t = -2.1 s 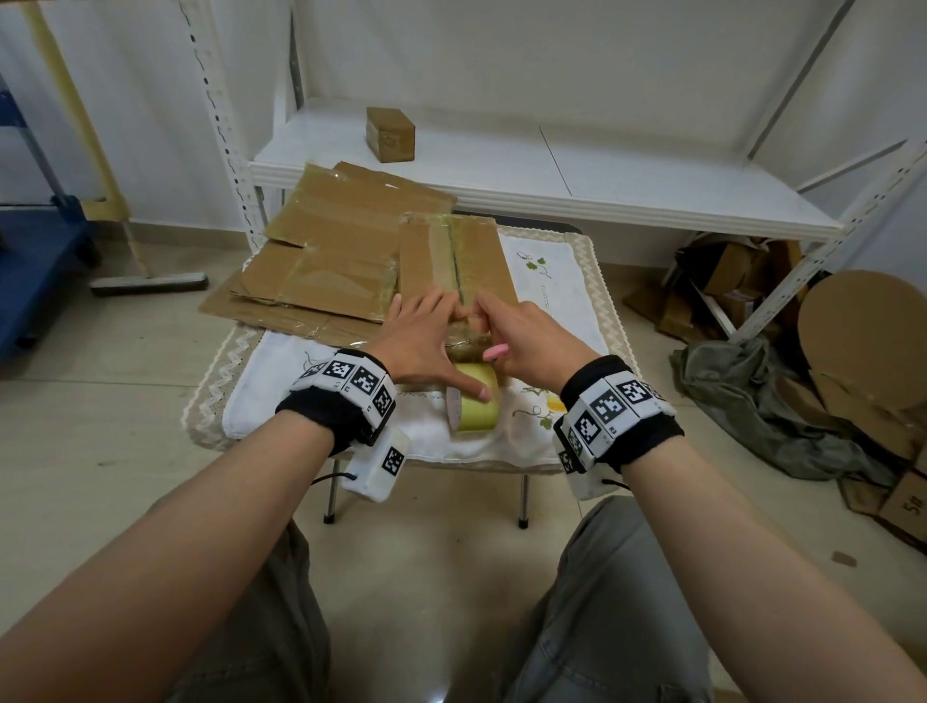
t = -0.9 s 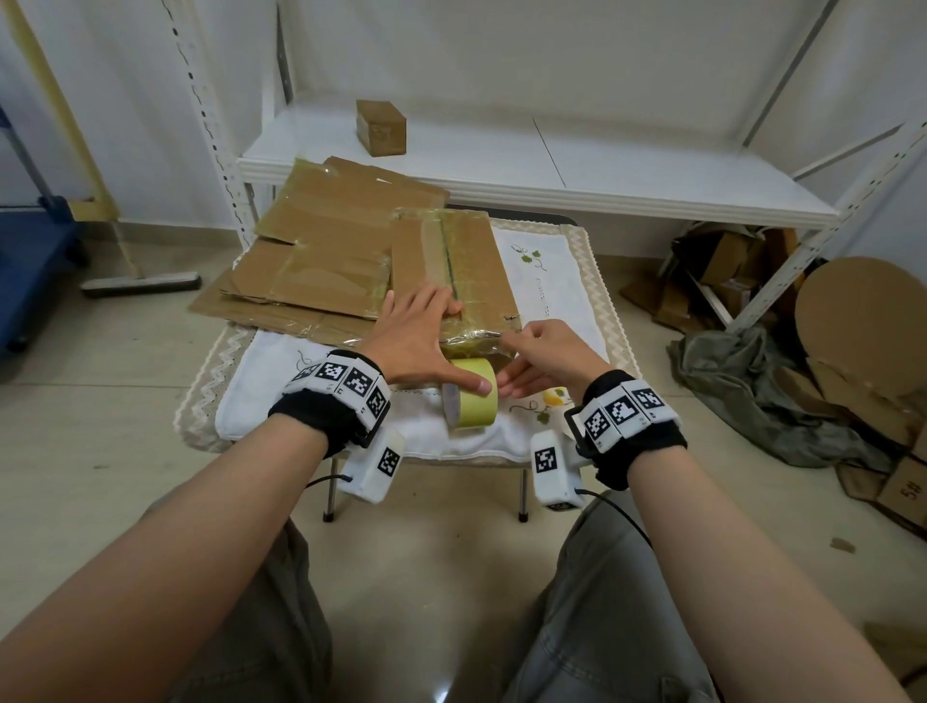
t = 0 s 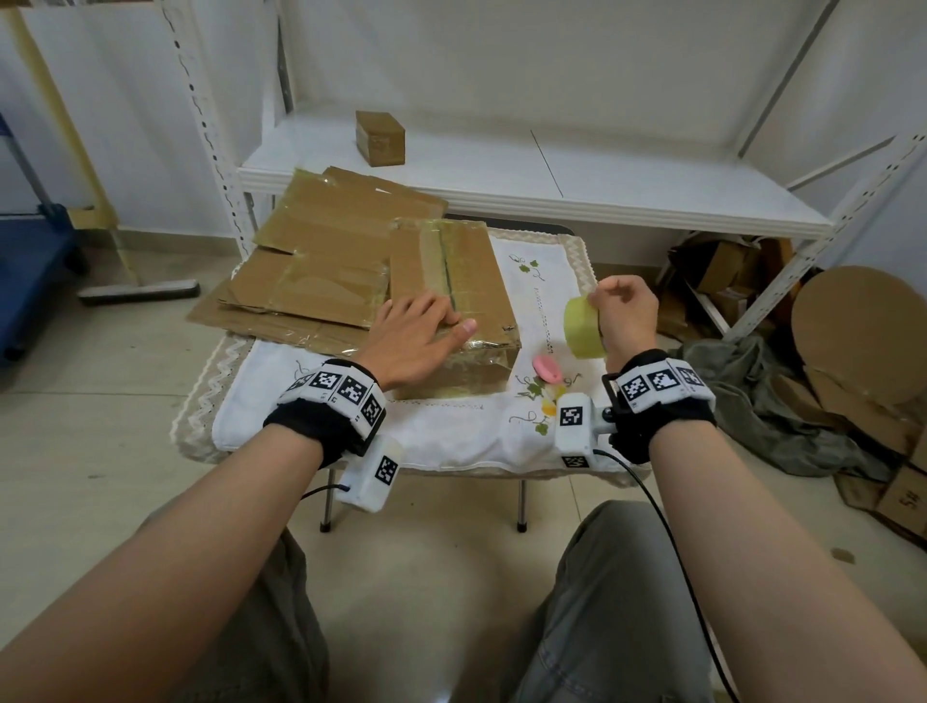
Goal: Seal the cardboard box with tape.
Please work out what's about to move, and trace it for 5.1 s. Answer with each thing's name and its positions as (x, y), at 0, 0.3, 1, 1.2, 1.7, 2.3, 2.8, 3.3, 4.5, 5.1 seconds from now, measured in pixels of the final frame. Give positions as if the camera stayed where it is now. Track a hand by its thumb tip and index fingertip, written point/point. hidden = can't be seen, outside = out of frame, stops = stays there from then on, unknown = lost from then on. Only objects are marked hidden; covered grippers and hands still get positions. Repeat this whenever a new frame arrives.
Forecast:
small cardboard box with shipping label: (450, 302) (450, 300) (451, 301) (450, 302) (450, 303) (452, 300) (449, 304) (464, 244) (458, 319) (458, 309)
yellowish tape roll: (584, 326) (569, 335) (564, 326) stops
left hand: (473, 320)/(455, 327) (466, 318)/(454, 318) (470, 349)/(455, 308) (471, 352)/(454, 314) (468, 356)/(466, 311) (464, 360)/(483, 327) (415, 300)/(387, 291) (411, 297)/(419, 280) (479, 302)/(421, 283) (440, 220)/(428, 237)
right hand: (595, 297)/(600, 287) (584, 315)/(573, 300) (472, 359)/(474, 316) (470, 364)/(476, 312) (465, 367)/(478, 311) (480, 361)/(499, 297) (515, 317)/(505, 329) (526, 249)/(490, 242) (465, 327)/(492, 314) (486, 278)/(520, 275)

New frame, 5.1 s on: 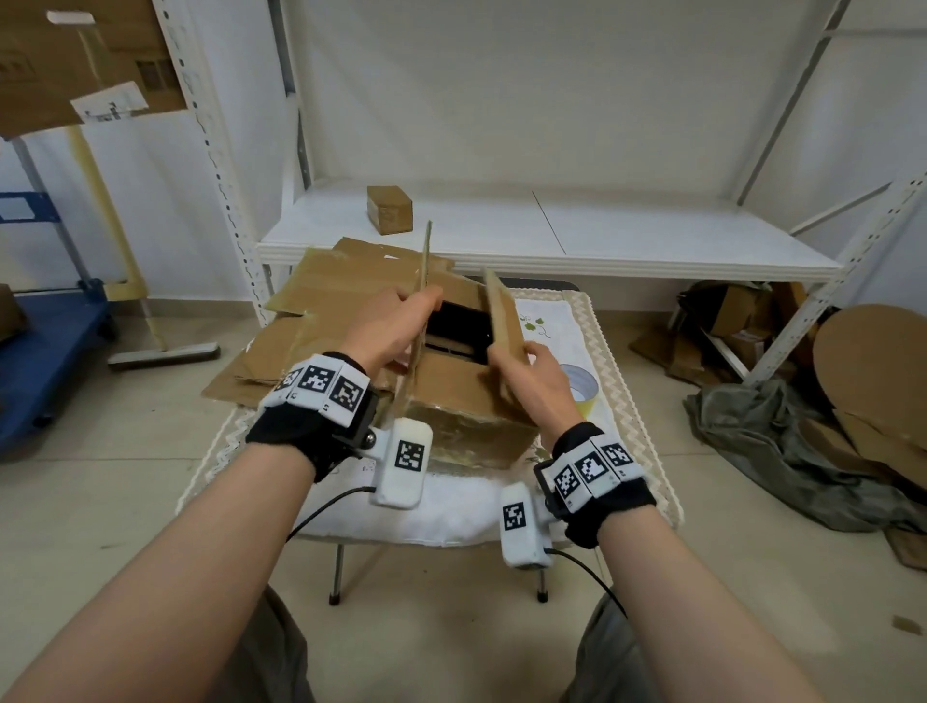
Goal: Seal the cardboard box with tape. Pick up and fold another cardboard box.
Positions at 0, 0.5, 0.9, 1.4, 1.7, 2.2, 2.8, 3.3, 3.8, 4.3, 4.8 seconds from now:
small cardboard box with shipping label: (463, 374) (514, 286) (564, 254) (565, 293) (545, 293) (565, 316) stops
larger cardboard box with old tape: (330, 312) (330, 312) (330, 312) (330, 312) (330, 312) (364, 322) (379, 298) (395, 297) (392, 293) (399, 318) (419, 266)
left hand: (440, 296)/(430, 311) (492, 228)/(463, 252) (560, 217)/(522, 224) (557, 259)/(554, 271) (496, 255)/(490, 267) (337, 316)/(326, 313) (317, 321)/(287, 331) (298, 319)/(292, 337) (307, 324)/(278, 332) (304, 318)/(306, 315) (326, 323)/(325, 302)
right hand: (487, 349)/(523, 341) (577, 268)/(575, 270) (594, 241)/(589, 240) (571, 265)/(584, 275) (550, 247)/(552, 244) (430, 338)/(444, 335) (441, 330)/(439, 316) (480, 354)/(477, 339) (516, 389)/(506, 342) (476, 342)/(486, 342) (501, 318)/(515, 323)

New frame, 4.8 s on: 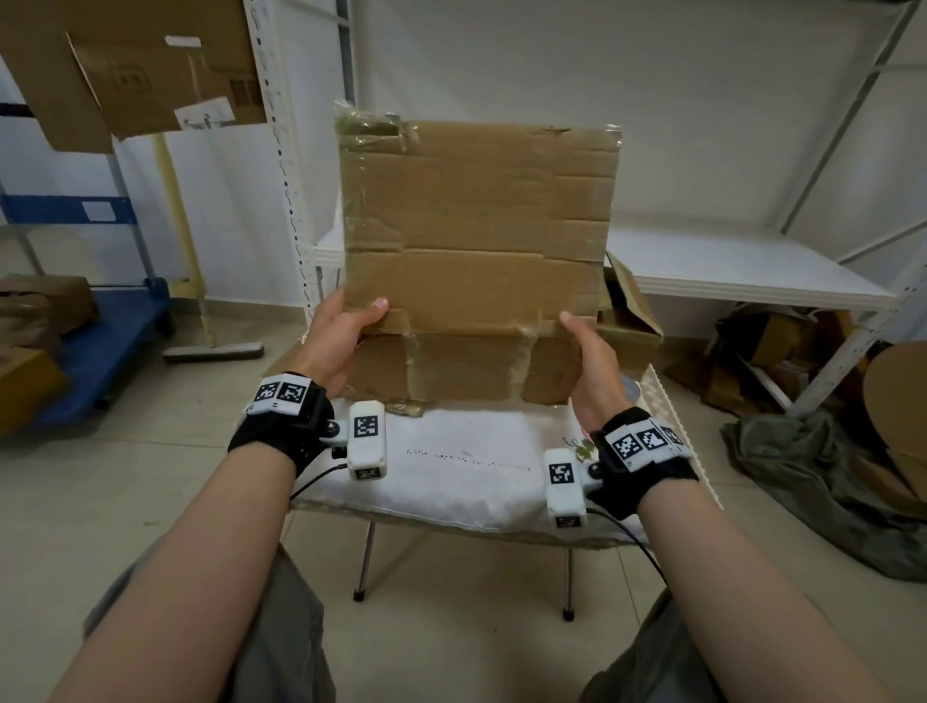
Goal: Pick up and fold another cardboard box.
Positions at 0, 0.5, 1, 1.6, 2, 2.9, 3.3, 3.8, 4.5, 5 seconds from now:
larger cardboard box with old tape: (471, 264) (474, 319) (464, 357) (466, 370) (460, 369) (464, 369) (465, 369) (469, 363) (475, 361) (467, 354)
left hand: (387, 306)/(386, 288) (396, 316)/(383, 326) (393, 299)/(372, 311) (348, 245)/(369, 246) (354, 261)/(360, 246) (368, 255)/(388, 264) (378, 271)/(390, 268) (351, 255)/(383, 273) (379, 252)/(403, 271) (412, 307)/(407, 295)
right hand: (553, 308)/(561, 320) (545, 335)/(542, 351) (546, 319)/(549, 327) (584, 290)/(548, 304) (574, 295)/(565, 292) (569, 289)/(558, 289) (595, 289)/(542, 312) (563, 314)/(543, 297) (562, 316)/(540, 300) (564, 301)/(572, 301)

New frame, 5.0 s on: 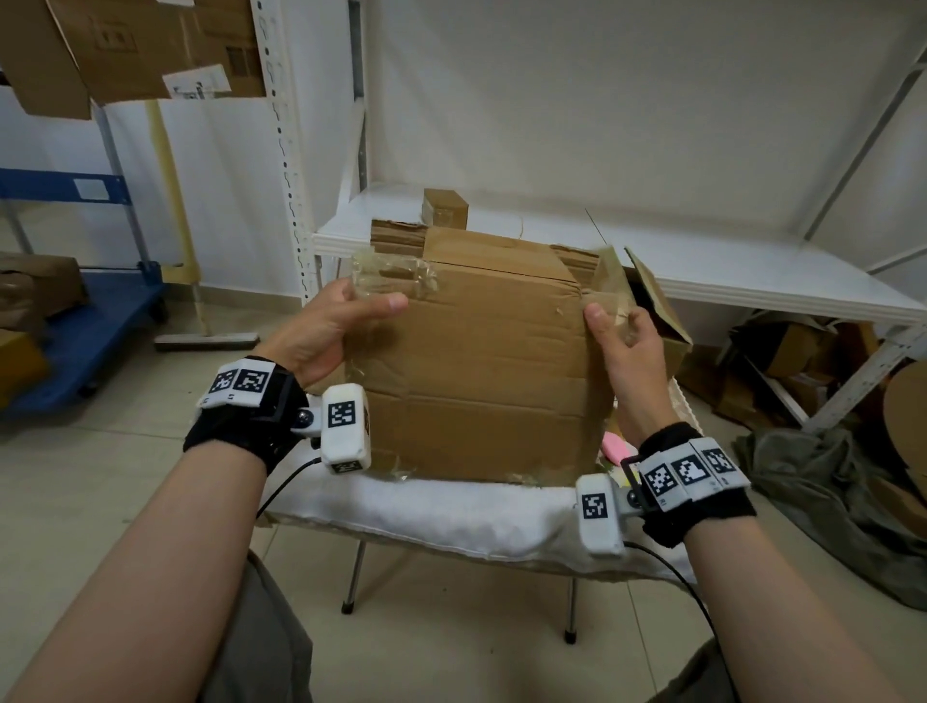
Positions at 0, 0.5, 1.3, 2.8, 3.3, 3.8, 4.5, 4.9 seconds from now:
larger cardboard box with old tape: (478, 359) (480, 340) (461, 298) (468, 300) (468, 300) (498, 297) (486, 319) (483, 312)
left hand: (417, 302)/(412, 288) (401, 280)/(404, 263) (520, 314)/(513, 276) (526, 298)/(524, 290) (520, 317)/(521, 285) (515, 310)/(494, 250) (389, 434)/(395, 373) (432, 378)/(408, 366)
right hand: (592, 302)/(597, 302) (604, 300)/(621, 275) (519, 304)/(563, 248) (487, 344)/(518, 270) (518, 328)/(521, 266) (515, 312)/(538, 297) (515, 317)/(558, 302) (496, 326)/(526, 296)

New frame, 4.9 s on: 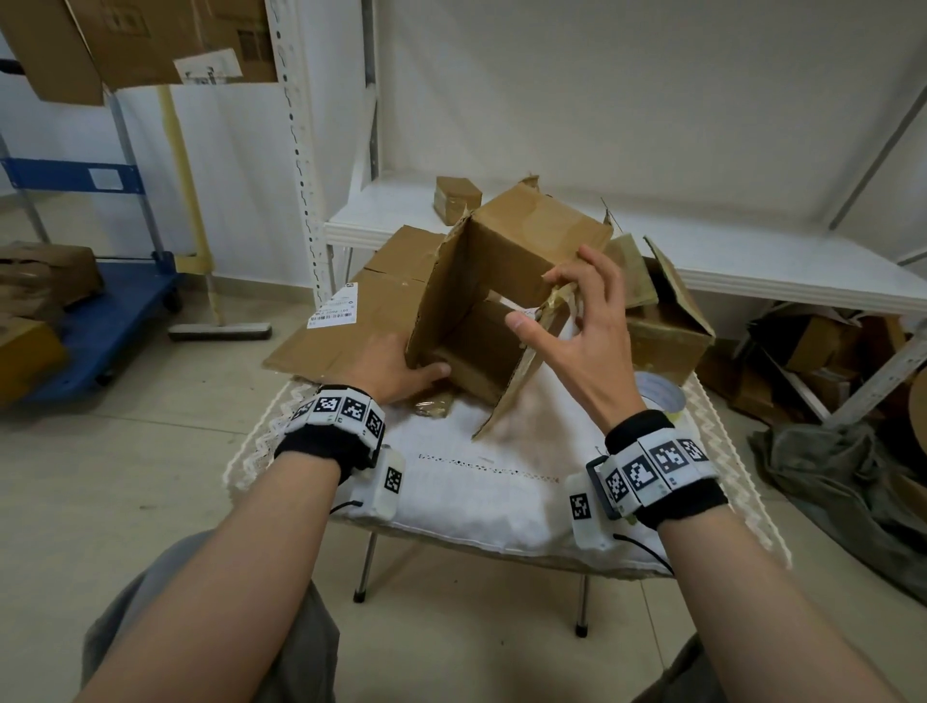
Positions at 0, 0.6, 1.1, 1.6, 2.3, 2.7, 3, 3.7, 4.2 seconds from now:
larger cardboard box with old tape: (500, 302) (518, 292) (517, 286) (498, 267) (460, 218) (546, 256) (556, 309) (553, 338) (545, 339)
left hand: (447, 369)/(422, 356) (481, 347)/(443, 327) (543, 368)/(471, 322) (533, 330)/(454, 303) (390, 237)/(401, 260) (435, 283)/(484, 305) (464, 344)/(496, 359) (534, 292)/(476, 200) (456, 255)/(464, 282)
right hand: (514, 315)/(546, 284) (527, 283)/(562, 252) (531, 294)/(548, 250) (549, 271)/(586, 214) (581, 268)/(585, 278) (625, 255)/(593, 260) (593, 284)/(621, 265) (591, 311)/(650, 240) (623, 305)/(651, 278)

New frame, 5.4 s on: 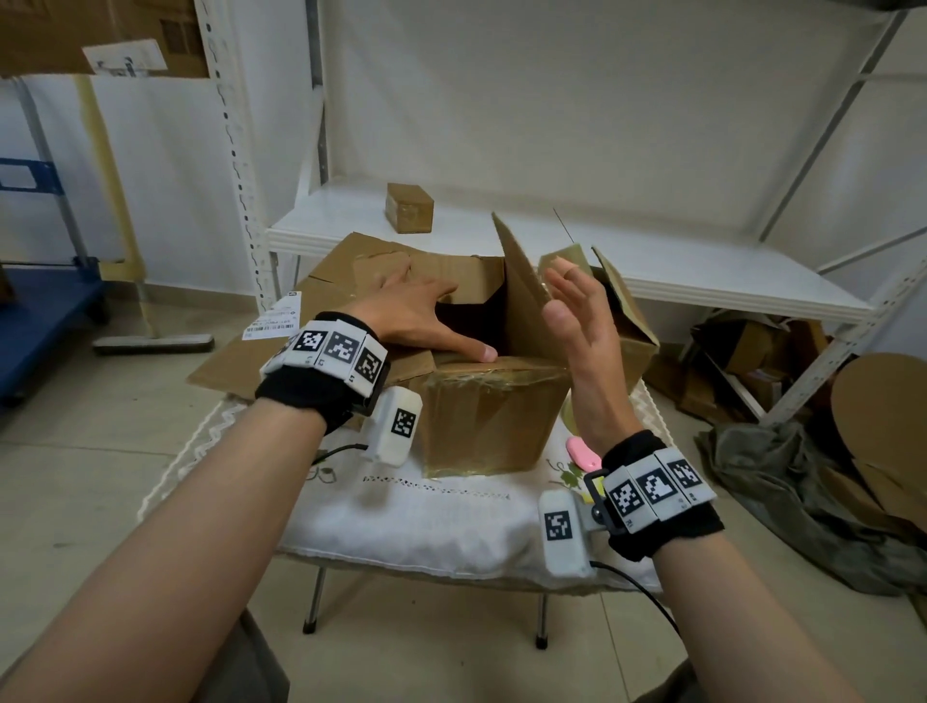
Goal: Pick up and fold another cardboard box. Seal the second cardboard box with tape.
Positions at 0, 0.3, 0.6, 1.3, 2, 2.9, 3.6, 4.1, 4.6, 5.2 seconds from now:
yellowish tape roll: (614, 409) (614, 409) (614, 409) (614, 409) (614, 409) hidden (597, 415) (602, 275) (495, 288) (508, 284)
larger cardboard box with old tape: (478, 362) (473, 362) (473, 361) (484, 363) (485, 362) (469, 379) (466, 378) (467, 379) (473, 386) (473, 386)
left hand: (489, 354)/(453, 285) (488, 342)/(457, 271) (465, 275)/(421, 235) (467, 319)/(412, 247) (448, 312)/(455, 354) (449, 319)/(493, 326) (440, 321)/(487, 329) (467, 320)/(491, 331) (503, 320)/(474, 233) (507, 301)/(489, 234)
right hand: (554, 299)/(554, 263) (522, 334)/(508, 303) (527, 333)/(515, 307) (539, 342)/(542, 288) (536, 318)/(502, 350) (544, 328)/(519, 362) (616, 433)/(607, 421) (613, 303)/(610, 296) (519, 318)/(509, 305) (516, 310)/(510, 294)

